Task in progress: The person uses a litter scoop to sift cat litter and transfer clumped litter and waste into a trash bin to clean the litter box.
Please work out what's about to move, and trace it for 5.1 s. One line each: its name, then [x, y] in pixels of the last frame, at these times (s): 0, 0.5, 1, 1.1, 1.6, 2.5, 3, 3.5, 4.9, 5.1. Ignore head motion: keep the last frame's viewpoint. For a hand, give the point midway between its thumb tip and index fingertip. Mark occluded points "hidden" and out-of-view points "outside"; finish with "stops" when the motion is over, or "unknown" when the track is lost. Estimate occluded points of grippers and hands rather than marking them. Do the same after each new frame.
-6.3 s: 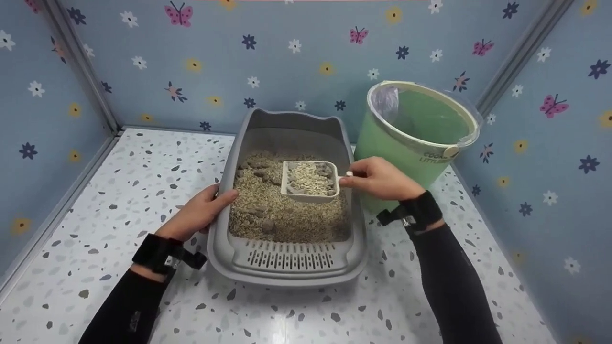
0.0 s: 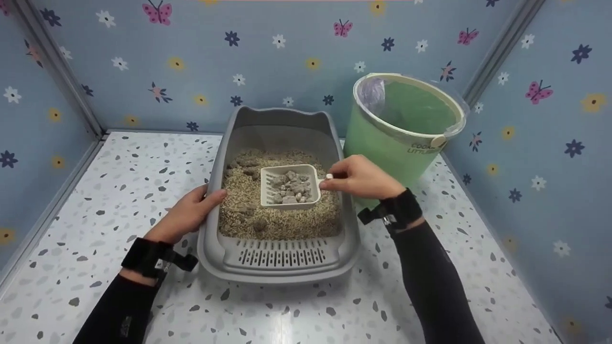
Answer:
white slotted litter scoop: hidden hidden [299, 192] [314, 190] [303, 191] [311, 164] [351, 106] [402, 81] [387, 86] [389, 84]

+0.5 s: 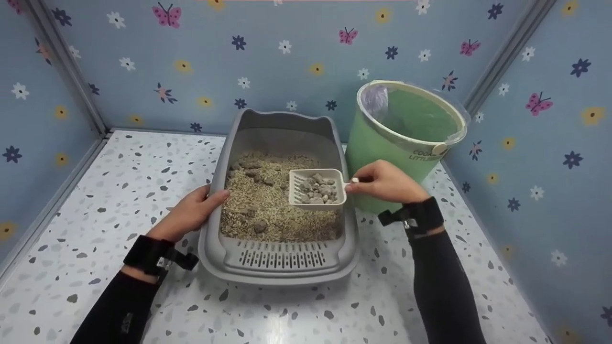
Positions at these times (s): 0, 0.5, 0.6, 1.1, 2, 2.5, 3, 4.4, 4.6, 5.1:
white slotted litter scoop: hidden [301, 195] [316, 193] [305, 194] [314, 167] [355, 112] [405, 89] [391, 93] [393, 91] [351, 95]

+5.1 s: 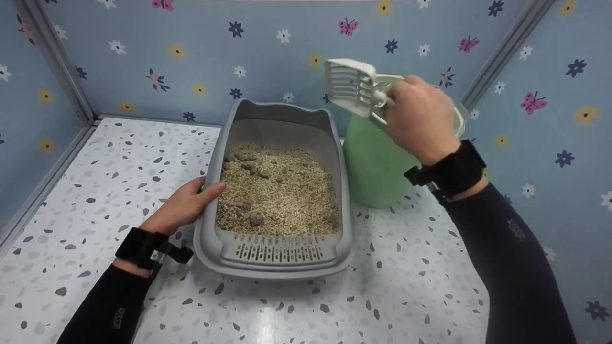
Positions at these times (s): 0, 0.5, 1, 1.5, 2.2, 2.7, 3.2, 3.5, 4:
white slotted litter scoop: [353, 88] [271, 139] [254, 144] [242, 151] [258, 189] [244, 158] [251, 186] [267, 166] [266, 155]
right hand: [379, 103] [296, 136] [264, 142] [253, 150] [280, 179] [262, 155] [272, 180] [290, 162] [280, 151]

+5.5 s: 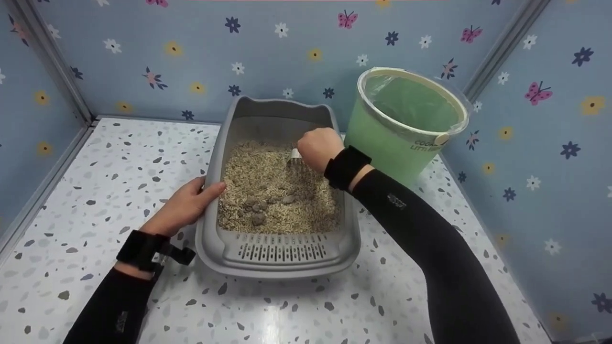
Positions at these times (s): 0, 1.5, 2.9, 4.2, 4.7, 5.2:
white slotted litter scoop: [297, 160] [324, 181] [281, 194] [248, 211] [245, 202] [252, 189]
right hand: [306, 147] [316, 146] [291, 179] [271, 201] [271, 194] [280, 186]

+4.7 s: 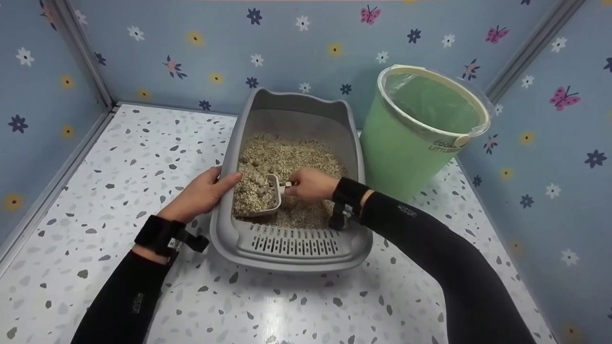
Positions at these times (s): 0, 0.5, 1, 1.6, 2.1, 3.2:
white slotted litter scoop: [259, 194] [266, 181] [274, 159] [278, 146] [280, 139] [298, 142]
right hand: [285, 187] [294, 180] [302, 166] [305, 160] [305, 158] [329, 155]

